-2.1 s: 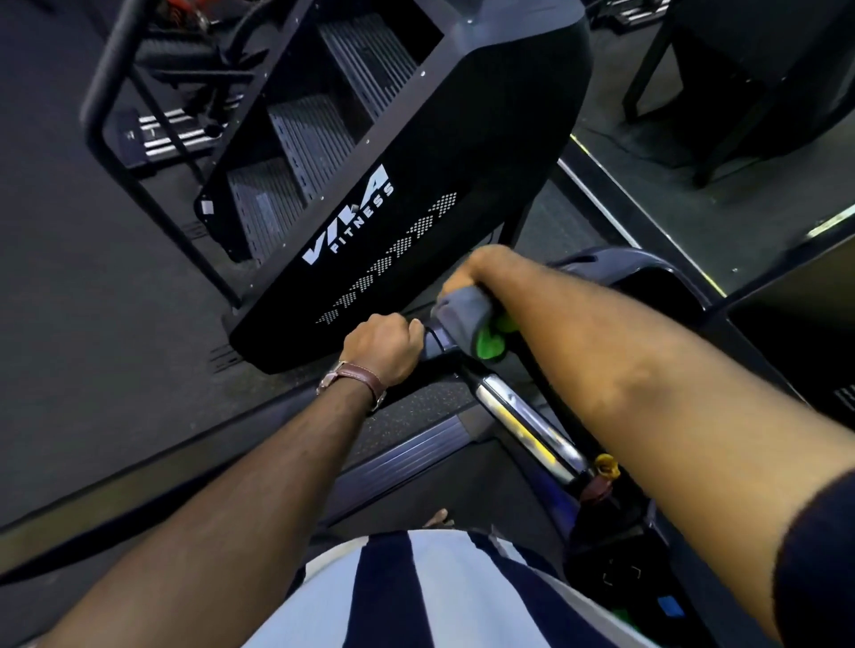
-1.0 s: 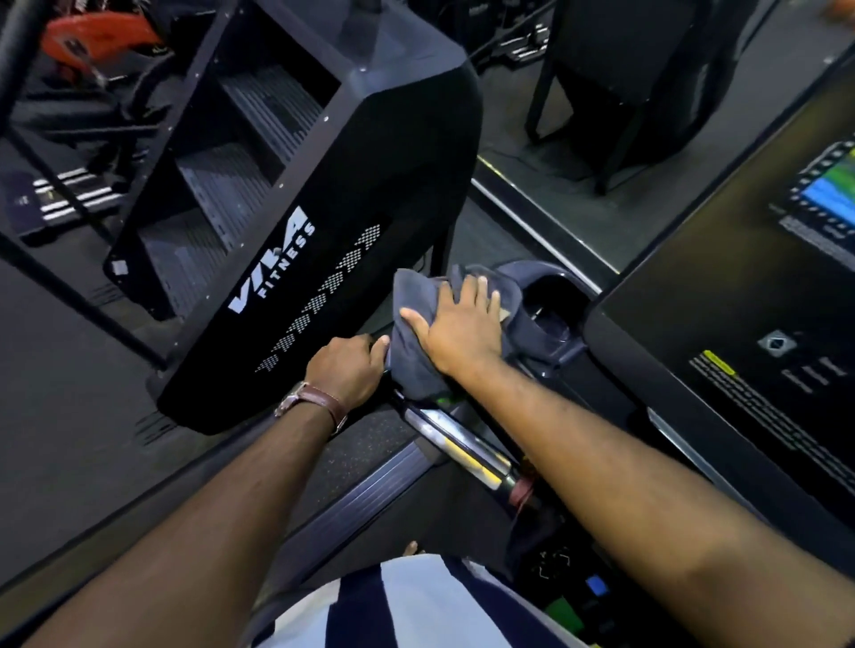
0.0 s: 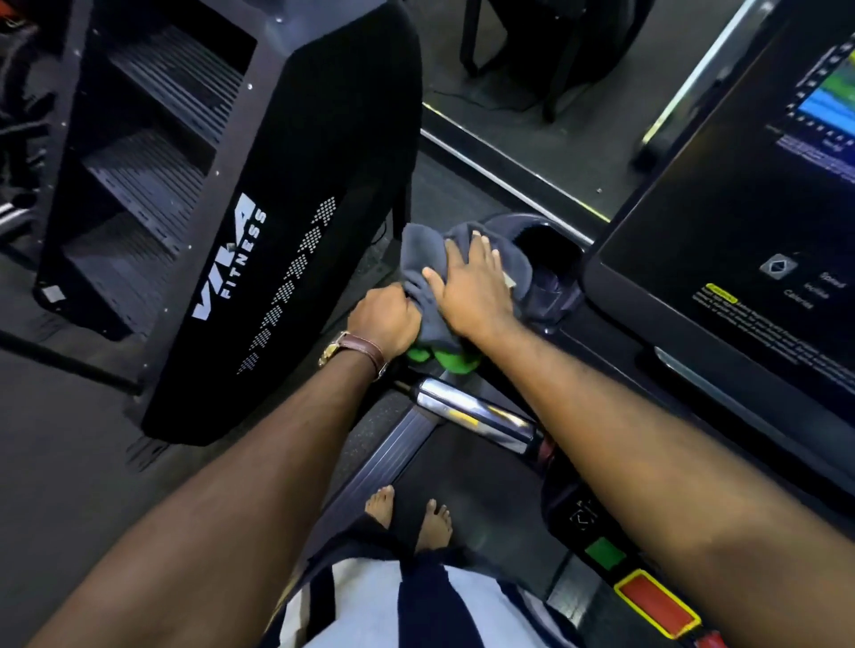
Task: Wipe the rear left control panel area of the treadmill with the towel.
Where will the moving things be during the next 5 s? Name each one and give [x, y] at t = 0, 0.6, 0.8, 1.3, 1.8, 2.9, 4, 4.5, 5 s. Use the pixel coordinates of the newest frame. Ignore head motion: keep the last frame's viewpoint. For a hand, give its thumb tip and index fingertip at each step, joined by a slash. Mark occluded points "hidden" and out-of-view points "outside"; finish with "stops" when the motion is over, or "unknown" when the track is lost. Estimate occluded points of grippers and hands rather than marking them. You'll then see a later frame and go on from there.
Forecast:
gray and green towel: [448, 291] [478, 250] [478, 303] [474, 293] [510, 293] [495, 280] [509, 254] [524, 244] [541, 262]
left hand: [405, 296]/[401, 301] [454, 240]/[440, 264] [458, 238]/[442, 267] [456, 238]/[441, 265] [455, 236]/[443, 270] [468, 243]/[442, 269] [458, 264]/[440, 266] stops
right hand: [436, 270]/[464, 242] [463, 236]/[487, 222] [486, 287]/[501, 274] [478, 273]/[493, 271] [531, 250]/[535, 247] [514, 248]/[523, 242] [535, 218]/[541, 227] [486, 243]/[522, 239] [499, 255]/[514, 268]

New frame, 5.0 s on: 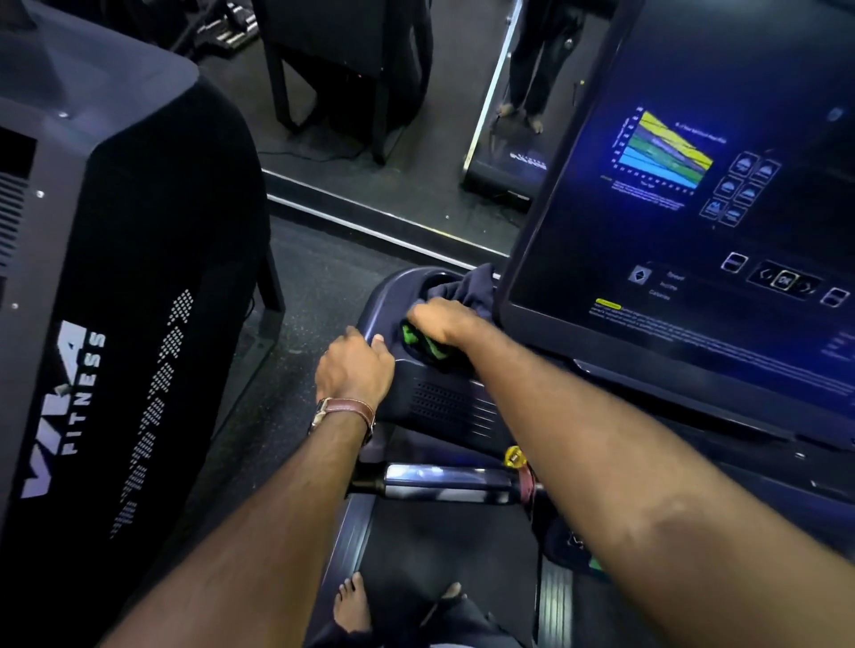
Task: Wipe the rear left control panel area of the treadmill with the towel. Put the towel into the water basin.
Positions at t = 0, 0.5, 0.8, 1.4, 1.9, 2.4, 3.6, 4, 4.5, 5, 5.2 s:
gray and green towel: [450, 310] [461, 292] [426, 334] [432, 302] [445, 340] [436, 273] [353, 359] [357, 387] [310, 490] outside outside
left hand: [376, 336]/[355, 343] [375, 339]/[356, 347] [375, 338]/[355, 346] [376, 339]/[356, 344] [376, 341]/[356, 345] [375, 340]/[356, 344] [335, 431]/[319, 434] [298, 543]/[271, 517] outside outside outside
right hand: [412, 315]/[426, 321] [449, 301]/[474, 288] [422, 299]/[428, 299] [423, 312]/[432, 302] [421, 325]/[440, 308] [427, 296]/[449, 261] [336, 379]/[342, 352] [338, 409]/[347, 391] [303, 510]/[318, 485] outside outside

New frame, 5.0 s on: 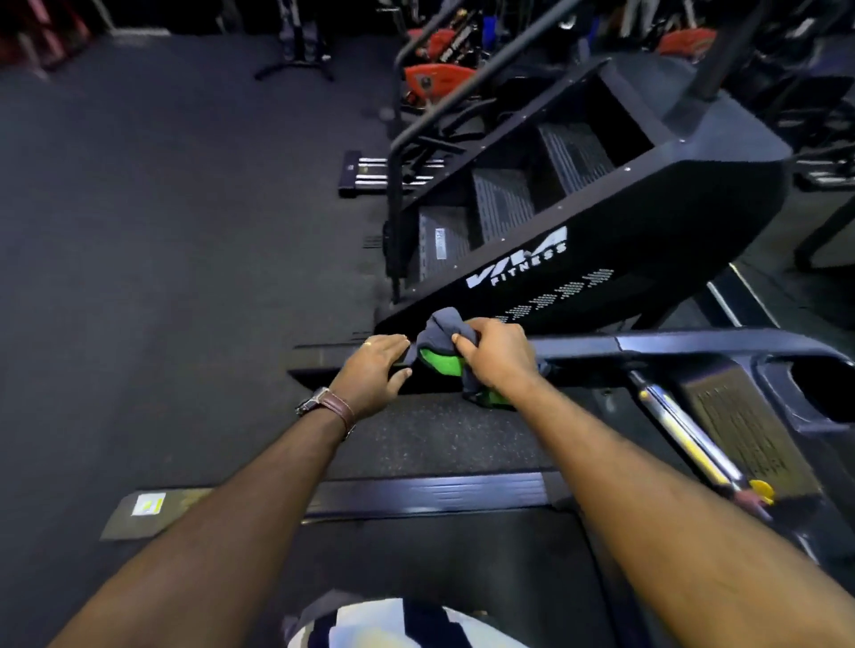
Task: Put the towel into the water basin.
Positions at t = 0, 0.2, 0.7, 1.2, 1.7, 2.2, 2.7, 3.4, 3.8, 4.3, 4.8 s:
gray and green towel: [454, 350] [343, 380] outside outside outside outside outside hidden hidden hidden hidden
left hand: [398, 374]/[395, 348] [282, 413]/[274, 393] outside outside outside outside outside unknown
right hand: [448, 333]/[453, 336] [326, 357]/[340, 368] outside outside outside outside outside unknown

